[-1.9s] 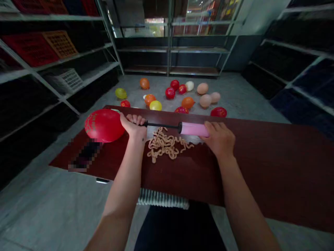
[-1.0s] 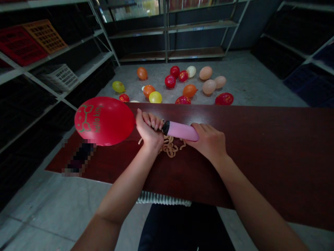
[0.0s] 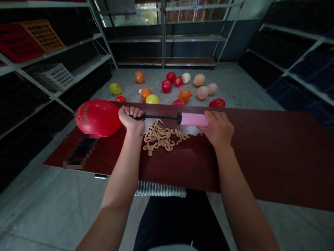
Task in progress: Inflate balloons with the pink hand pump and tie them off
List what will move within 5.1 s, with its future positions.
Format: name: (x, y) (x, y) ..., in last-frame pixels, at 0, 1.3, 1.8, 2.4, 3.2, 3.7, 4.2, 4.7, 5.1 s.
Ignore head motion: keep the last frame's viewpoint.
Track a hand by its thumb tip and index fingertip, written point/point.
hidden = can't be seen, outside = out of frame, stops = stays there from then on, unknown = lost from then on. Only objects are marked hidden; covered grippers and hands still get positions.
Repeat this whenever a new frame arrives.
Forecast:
red Hello Kitty balloon: (99, 119) (106, 117) (96, 121) (106, 113) (99, 119) (99, 114) (113, 107) (104, 114) (89, 118)
pink hand pump: (188, 119) (170, 124) (185, 120) (173, 125) (174, 123) (179, 123) (170, 126) (168, 123) (184, 120)
left hand: (126, 105)/(127, 115) (126, 103)/(134, 116) (115, 105)/(126, 117) (132, 102)/(142, 118) (122, 104)/(132, 114) (122, 102)/(130, 115) (137, 103)/(144, 119) (133, 104)/(137, 115) (120, 105)/(123, 115)
right hand: (200, 123)/(204, 113) (180, 130)/(186, 120) (197, 124)/(201, 115) (180, 134)/(186, 122) (182, 130)/(188, 119) (187, 131)/(193, 118) (177, 135)/(183, 124) (176, 131)/(182, 119) (193, 125)/(198, 115)

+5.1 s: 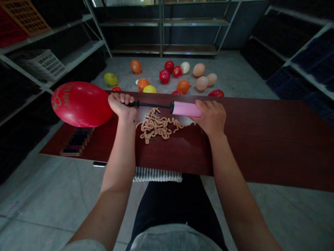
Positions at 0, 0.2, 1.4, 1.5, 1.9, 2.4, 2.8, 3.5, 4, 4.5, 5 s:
red Hello Kitty balloon: (82, 105) (83, 105) (93, 97) (94, 100) (83, 104) (84, 100) (101, 94) (91, 98) (85, 103) (96, 92) (81, 91)
pink hand pump: (181, 108) (181, 108) (165, 111) (167, 111) (181, 108) (174, 111) (166, 113) (173, 110) (184, 108) (168, 113) (164, 111)
left hand: (114, 92)/(118, 102) (112, 91)/(118, 102) (129, 91)/(134, 103) (127, 92)/(131, 103) (117, 92)/(122, 101) (115, 86)/(126, 101) (131, 87)/(140, 103) (125, 91)/(126, 101) (115, 87)/(121, 100) (132, 90)/(137, 104) (124, 87)/(135, 101)
right hand: (190, 114)/(195, 103) (190, 114)/(195, 103) (172, 120)/(178, 107) (174, 119)/(180, 106) (188, 114)/(195, 103) (180, 119)/(187, 107) (172, 123)/(179, 112) (181, 119)/(188, 106) (191, 113)/(198, 103) (176, 122)/(182, 111) (171, 120)/(178, 107)

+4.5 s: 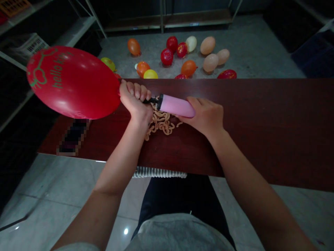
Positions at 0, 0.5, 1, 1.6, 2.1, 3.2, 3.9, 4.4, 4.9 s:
red Hello Kitty balloon: (74, 83) (53, 82) (33, 89) (39, 87) (79, 80) (36, 106) (41, 47) (62, 72) outside
pink hand pump: (170, 105) (165, 101) (183, 97) (183, 97) (169, 105) (180, 126) (191, 121) (184, 122) (184, 127)
left hand: (122, 76)/(131, 95) (112, 73)/(127, 91) (96, 75)/(106, 90) (96, 77)/(106, 90) (125, 77)/(134, 95) (92, 82)/(106, 104) (134, 61)/(148, 93) (136, 79)/(141, 100) (29, 47)/(52, 82)
right hand: (179, 114)/(187, 101) (174, 112)/(182, 96) (193, 104)/(202, 88) (188, 105)/(199, 90) (176, 115)/(184, 102) (189, 132)/(196, 118) (190, 131)/(201, 121) (187, 132)/(197, 120) (187, 134)/(196, 119)

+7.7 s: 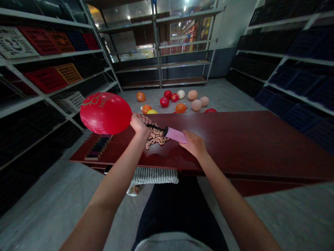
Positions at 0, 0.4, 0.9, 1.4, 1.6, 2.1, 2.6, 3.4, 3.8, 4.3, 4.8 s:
red Hello Kitty balloon: (106, 113) (58, 104) (108, 80) (114, 100) (99, 105) (59, 77) (131, 67) (71, 89) (50, 64) (135, 64) (108, 76)
pink hand pump: (172, 134) (172, 135) (179, 130) (175, 131) (173, 134) (176, 132) (182, 126) (174, 133) (178, 131) (183, 126) (177, 129)
left hand: (139, 113)/(139, 120) (113, 103)/(116, 114) (147, 97)/(152, 109) (149, 107)/(151, 117) (135, 108)/(136, 117) (115, 91)/(120, 106) (163, 89)/(167, 101) (124, 97)/(128, 110) (117, 82)/(123, 99) (166, 87)/(169, 101) (149, 96)/(152, 106)
right hand: (182, 141)/(182, 134) (181, 141)/(181, 134) (182, 140)/(186, 132) (181, 140)/(184, 133) (180, 141)/(183, 136) (180, 140)/(184, 132) (182, 136)/(188, 131) (178, 141)/(182, 133) (180, 139)/(185, 132) (182, 136)/(188, 131) (179, 138)/(184, 131)

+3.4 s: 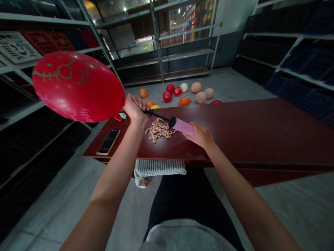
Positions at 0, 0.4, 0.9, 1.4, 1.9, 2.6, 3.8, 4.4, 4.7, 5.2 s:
red Hello Kitty balloon: (79, 86) (58, 61) (138, 56) (112, 70) (48, 81) (132, 62) (70, 78) (128, 69) (123, 70) (82, 81)
pink hand pump: (180, 125) (184, 123) (189, 117) (182, 121) (178, 126) (187, 119) (181, 123) (187, 119) (184, 119) (179, 124)
left hand: (129, 91)/(134, 104) (121, 76)/(128, 93) (170, 79)/(174, 92) (153, 89)/(157, 99) (114, 86)/(119, 99) (167, 82)/(170, 95) (123, 81)/(130, 96) (164, 84)/(167, 97) (162, 90)/(166, 100) (133, 92)/(137, 102)

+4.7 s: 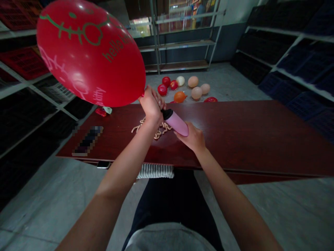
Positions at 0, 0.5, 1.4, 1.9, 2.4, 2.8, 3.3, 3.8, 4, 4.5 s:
red Hello Kitty balloon: (91, 54) (23, 64) (48, 36) (95, 52) (26, 69) (9, 80) (85, 61) (91, 70) (72, 79) (10, 72)
pink hand pump: (174, 121) (168, 126) (175, 121) (173, 121) (167, 128) (169, 127) (174, 122) (170, 123) (167, 125) (166, 128)
left hand: (149, 84)/(153, 98) (111, 84)/(115, 99) (128, 68)/(134, 85) (148, 86)/(150, 99) (106, 86)/(110, 100) (97, 81)/(104, 97) (139, 80)/(145, 97) (143, 91)/(145, 104) (132, 93)/(134, 106) (103, 86)/(108, 101)

